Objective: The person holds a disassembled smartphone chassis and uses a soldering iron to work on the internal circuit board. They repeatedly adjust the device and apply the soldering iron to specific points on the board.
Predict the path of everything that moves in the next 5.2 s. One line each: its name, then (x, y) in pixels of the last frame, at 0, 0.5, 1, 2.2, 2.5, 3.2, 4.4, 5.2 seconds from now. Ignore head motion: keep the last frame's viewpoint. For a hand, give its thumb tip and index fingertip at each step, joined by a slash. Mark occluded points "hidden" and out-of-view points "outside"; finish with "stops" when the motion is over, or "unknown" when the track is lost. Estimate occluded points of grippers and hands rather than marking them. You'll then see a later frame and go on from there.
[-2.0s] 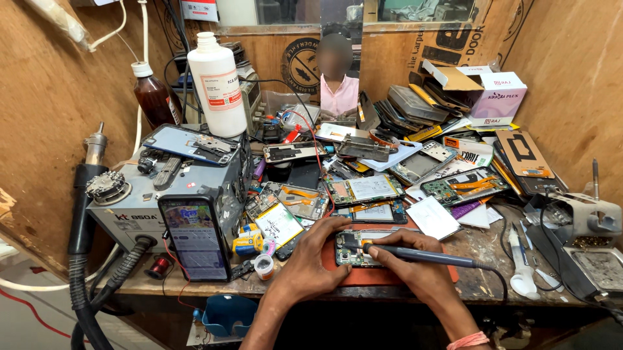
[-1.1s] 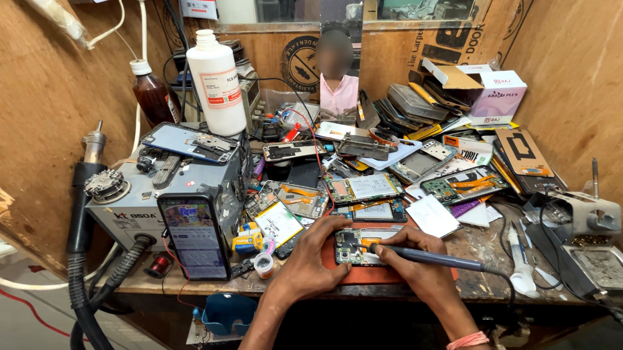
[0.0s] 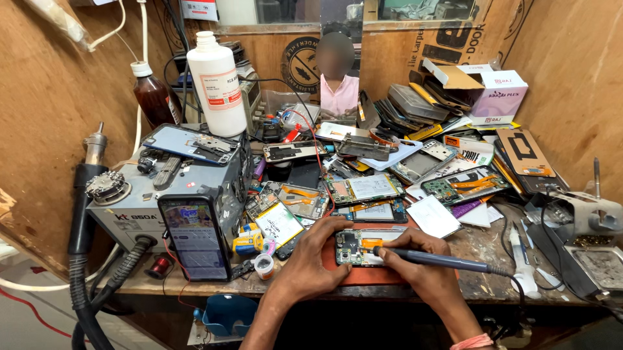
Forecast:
blue-grey soldering iron: (430, 259) (427, 261) (426, 259) (454, 260) (451, 258) (442, 260) (412, 263) (412, 265)
left hand: (346, 266)/(348, 223) (347, 266)/(349, 223) (347, 265)/(348, 225) (340, 239)/(337, 231) (345, 254)/(349, 243) (328, 234)/(323, 209) (323, 247)/(333, 235) (326, 245)/(334, 238)
right hand: (382, 251)/(384, 249) (379, 252)/(383, 248) (381, 250)/(383, 247) (410, 236)/(413, 229) (410, 234)/(413, 227) (395, 249)/(396, 245) (364, 258)/(365, 255) (365, 263)/(371, 261)

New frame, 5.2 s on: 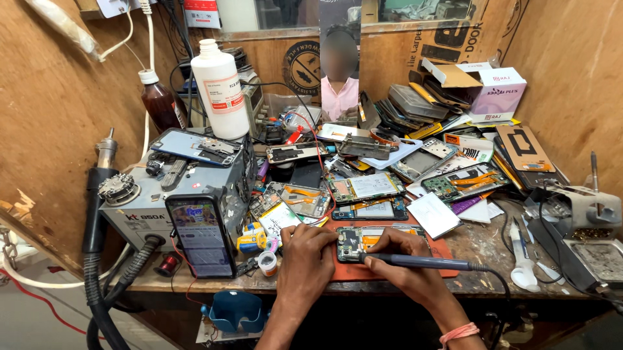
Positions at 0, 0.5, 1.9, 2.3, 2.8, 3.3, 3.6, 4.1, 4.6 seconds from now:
blue-grey soldering iron: (413, 262) (413, 259) (414, 261) (415, 261) (426, 257) (598, 271) outside outside (609, 215)
right hand: (366, 260)/(372, 258) (367, 259)/(378, 256) (366, 260)/(381, 262) (367, 260)/(380, 261) (379, 252)/(387, 254) (553, 240)/(555, 230) outside (600, 215)/(603, 217) (481, 243)/(506, 235)

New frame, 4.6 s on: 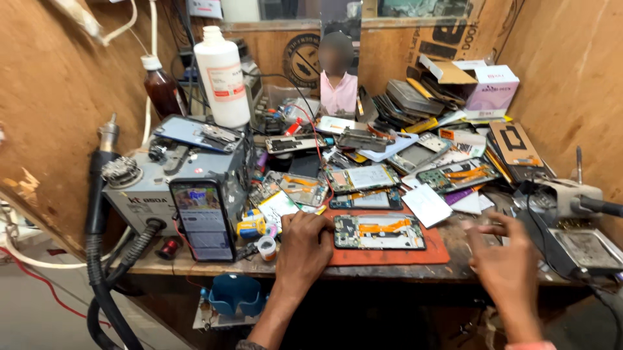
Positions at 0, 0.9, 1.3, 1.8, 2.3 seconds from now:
white rectangular phone screen panel: (426, 205) (440, 221) (410, 195) (411, 187) (411, 186)
right hand: (471, 232)/(494, 225) (449, 214)/(464, 207) (414, 202)/(422, 200) (418, 200)/(428, 198) (425, 204)/(426, 193)

